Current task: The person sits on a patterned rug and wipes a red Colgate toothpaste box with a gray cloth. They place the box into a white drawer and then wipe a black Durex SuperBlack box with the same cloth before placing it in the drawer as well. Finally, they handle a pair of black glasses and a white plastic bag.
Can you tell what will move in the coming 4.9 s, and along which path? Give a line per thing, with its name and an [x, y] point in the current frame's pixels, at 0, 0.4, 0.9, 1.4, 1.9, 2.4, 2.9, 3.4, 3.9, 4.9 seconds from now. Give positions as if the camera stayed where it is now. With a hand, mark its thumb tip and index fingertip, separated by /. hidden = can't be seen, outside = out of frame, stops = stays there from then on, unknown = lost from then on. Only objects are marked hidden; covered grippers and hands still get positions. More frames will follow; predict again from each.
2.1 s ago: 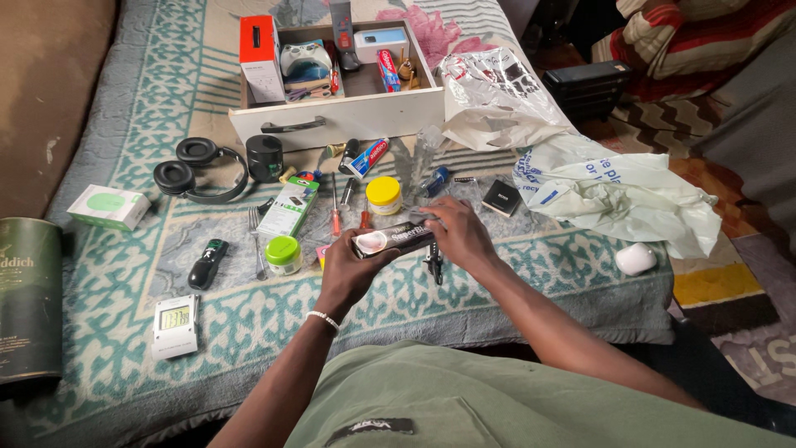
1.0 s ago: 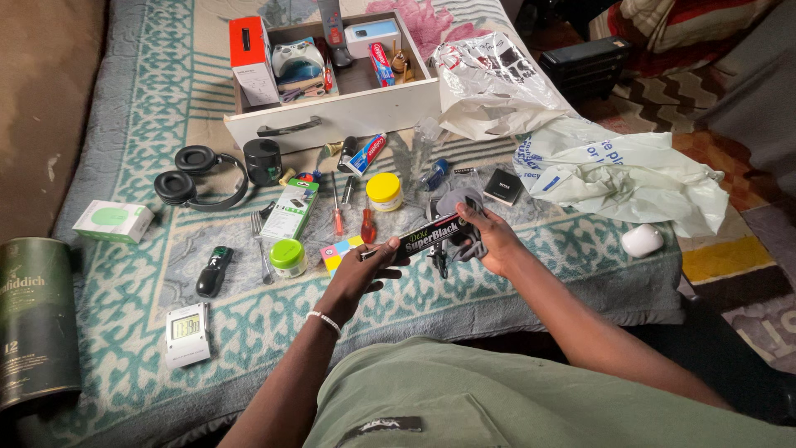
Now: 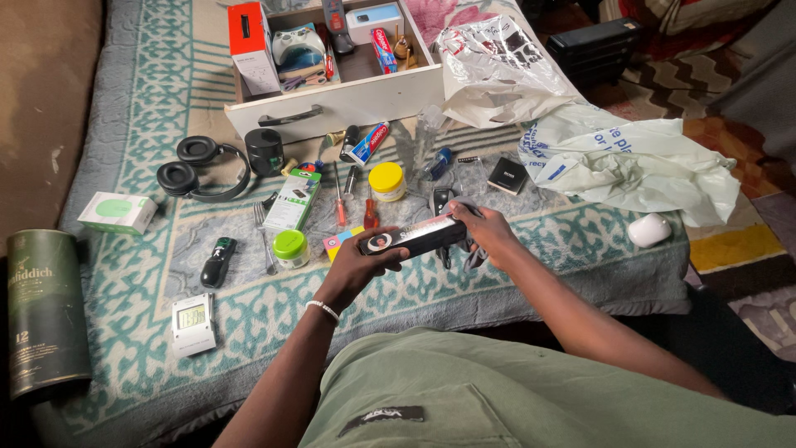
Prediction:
black SuperBlack box: [414, 235] [402, 232] [393, 232] [388, 225] [396, 228] [395, 231] [400, 227] stops
gray cloth: [474, 244] [434, 204] [412, 213] [396, 218] [382, 224] [399, 225] [406, 216] [431, 203] [428, 209] [381, 235]
left hand: [405, 254]/[399, 232] [398, 254]/[385, 236] [391, 252]/[381, 237] [389, 236]/[379, 228] [402, 243]/[394, 230] [404, 243]/[394, 232] [405, 241]/[392, 228] [403, 242]/[393, 230] [396, 240]/[386, 232] [401, 243]/[394, 234]
right hand: [454, 207]/[460, 219] [438, 211]/[437, 200] [418, 220]/[409, 203] [411, 226]/[396, 208] [396, 238]/[383, 215] [411, 235]/[397, 217] [417, 230]/[408, 210] [430, 209]/[424, 192] [440, 218]/[430, 204] [409, 252]/[384, 232]

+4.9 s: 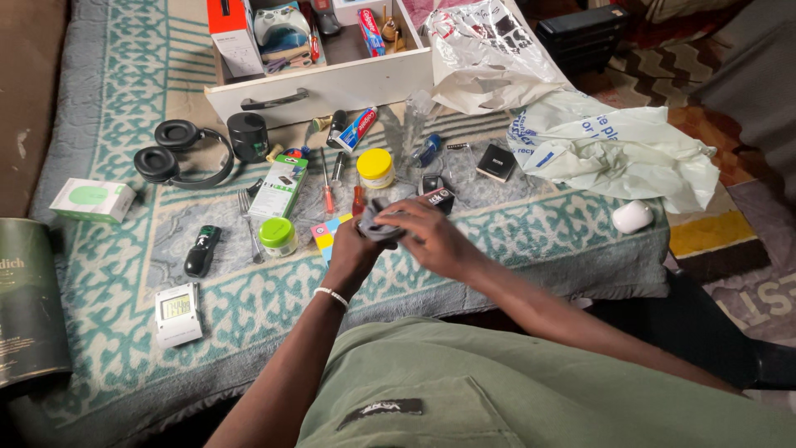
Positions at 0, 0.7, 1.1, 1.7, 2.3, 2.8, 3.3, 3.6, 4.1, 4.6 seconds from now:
black SuperBlack box: [400, 218] [408, 222] [412, 211] [417, 212] [401, 217] [407, 221] [404, 223] [409, 224] [390, 216] [408, 214]
gray cloth: [378, 224] [422, 197] [466, 210] [469, 222] [452, 199] [437, 198] [406, 206] [426, 207] [403, 210] [381, 215]
left hand: [398, 232]/[390, 223] [406, 241]/[394, 226] [401, 229]/[390, 222] [408, 240]/[386, 211] [392, 235]/[377, 231] [402, 238]/[384, 232] [412, 241]/[394, 236] [412, 242]/[393, 237] [401, 228]/[386, 226] [400, 234]/[390, 226]
right hand: [406, 241]/[381, 221] [425, 208]/[415, 196] [468, 178]/[455, 187] [463, 185]/[459, 194] [457, 195]/[457, 196] [434, 208]/[428, 192] [413, 215]/[406, 199] [422, 218]/[420, 204] [420, 224]/[403, 209] [395, 228]/[382, 212]

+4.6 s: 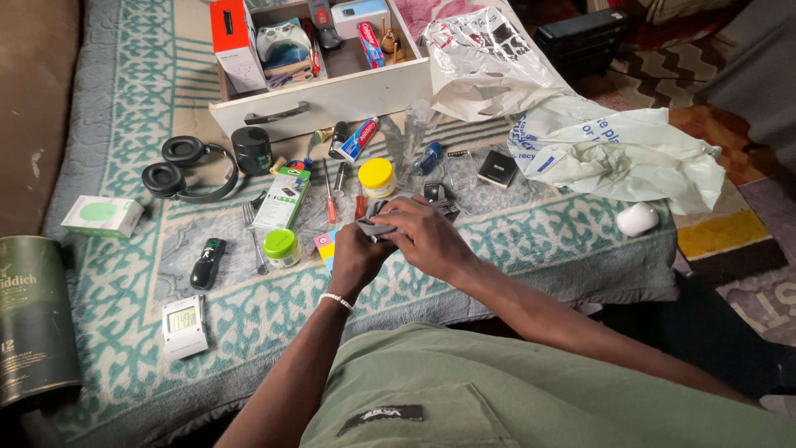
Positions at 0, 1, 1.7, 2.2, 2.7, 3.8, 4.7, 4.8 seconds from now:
gray cloth: [376, 223] [378, 223] [380, 229] [423, 198] [461, 189] [469, 239] [422, 203] [426, 204]
right hand: [390, 235]/[377, 219] [388, 240]/[376, 221] [393, 245]/[381, 224] [434, 212]/[425, 198] [462, 191]/[463, 187] [465, 197]/[453, 211] [428, 218]/[418, 203] [431, 215]/[424, 202]

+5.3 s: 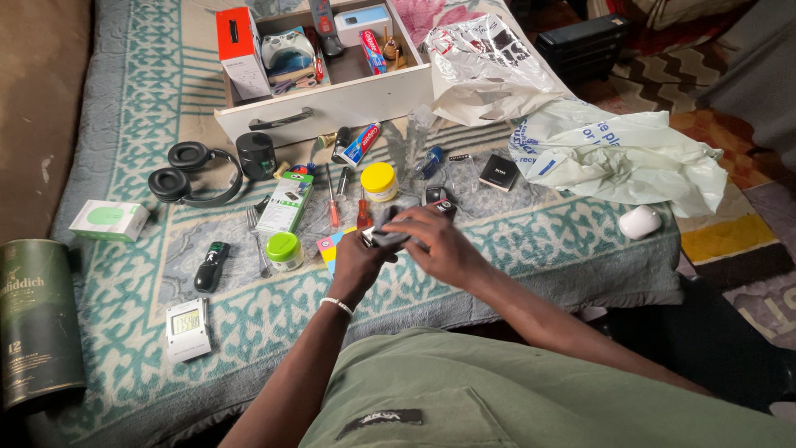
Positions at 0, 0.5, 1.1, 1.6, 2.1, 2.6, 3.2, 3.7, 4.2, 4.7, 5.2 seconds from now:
black SuperBlack box: [404, 228] [422, 223] [413, 257] [432, 267] [409, 207] [376, 154] [376, 107] [366, 71] [381, 44] [383, 59] [386, 62]
gray cloth: [389, 230] [381, 233] [404, 240] [478, 221] [467, 216] [440, 161] [434, 138] [425, 110] [408, 91] [410, 97] [410, 100]
left hand: [396, 246]/[395, 238] [402, 248]/[397, 241] [411, 257]/[406, 252] [411, 275]/[405, 265] [369, 205]/[373, 230] [339, 183]/[355, 191] [396, 147]/[390, 145] [379, 106]/[383, 107] [383, 75]/[382, 81] [386, 85]/[379, 87] [387, 86]/[384, 88]
right hand: [409, 243]/[389, 228] [399, 247]/[380, 229] [422, 248]/[409, 229] [474, 214]/[469, 212] [460, 197]/[458, 191] [431, 153]/[434, 150] [421, 126]/[427, 126] [418, 104]/[425, 111] [414, 99]/[412, 83] [415, 101]/[412, 93] [416, 104]/[413, 97]

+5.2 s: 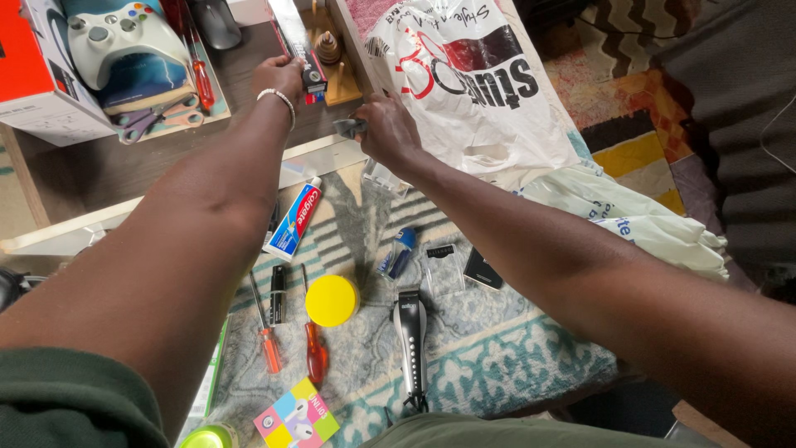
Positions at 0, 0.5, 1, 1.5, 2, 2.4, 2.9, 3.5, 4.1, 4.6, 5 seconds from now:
black SuperBlack box: [296, 40] [295, 43] [298, 45] [298, 44] [277, 35] stops
gray cloth: [350, 127] [348, 126] [349, 127] [350, 126] [344, 122] [372, 141] [367, 284] [383, 396] [377, 444] outside outside
left hand: [301, 59]/[294, 59] [298, 59]/[293, 58] [297, 63]/[292, 61] [299, 60]/[290, 67] [285, 98]/[280, 108] [265, 172]/[242, 155] [343, 295]/[350, 286] [347, 404]/[347, 378] outside/[361, 430] outside outside
right hand: [360, 134]/[355, 121] [358, 135]/[356, 122] [361, 134]/[356, 123] [361, 133]/[354, 120] [363, 134]/[345, 112] [389, 154]/[379, 127] [389, 265]/[377, 249] [410, 374]/[405, 359] outside/[392, 411] outside/[413, 445] outside

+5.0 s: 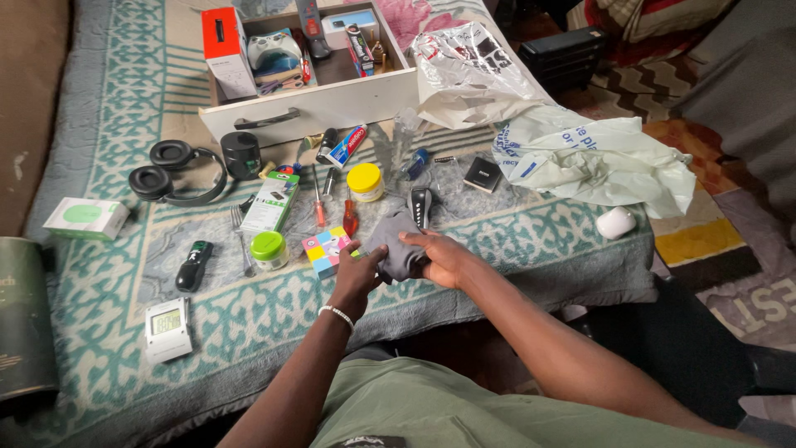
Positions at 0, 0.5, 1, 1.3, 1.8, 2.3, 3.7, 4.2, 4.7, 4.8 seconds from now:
gray cloth: [397, 246] [400, 242] [394, 246] [386, 241] [397, 228] [386, 218] [390, 221] [393, 210] stops
left hand: [384, 249]/[358, 244] [379, 227]/[375, 226] [378, 222]/[374, 229] [370, 222]/[367, 228] [378, 221]/[377, 225] [376, 223]/[374, 222] [370, 209]/[378, 217] [382, 211]/[378, 208] stops
right hand: [404, 235]/[397, 235] [398, 237]/[404, 224] [396, 221]/[399, 223] [398, 222]/[389, 238] [411, 198]/[397, 208] [398, 200]/[387, 210] [386, 204]/[391, 201] [398, 190]/[394, 192] [386, 199]/[382, 206] [387, 200]/[385, 209]

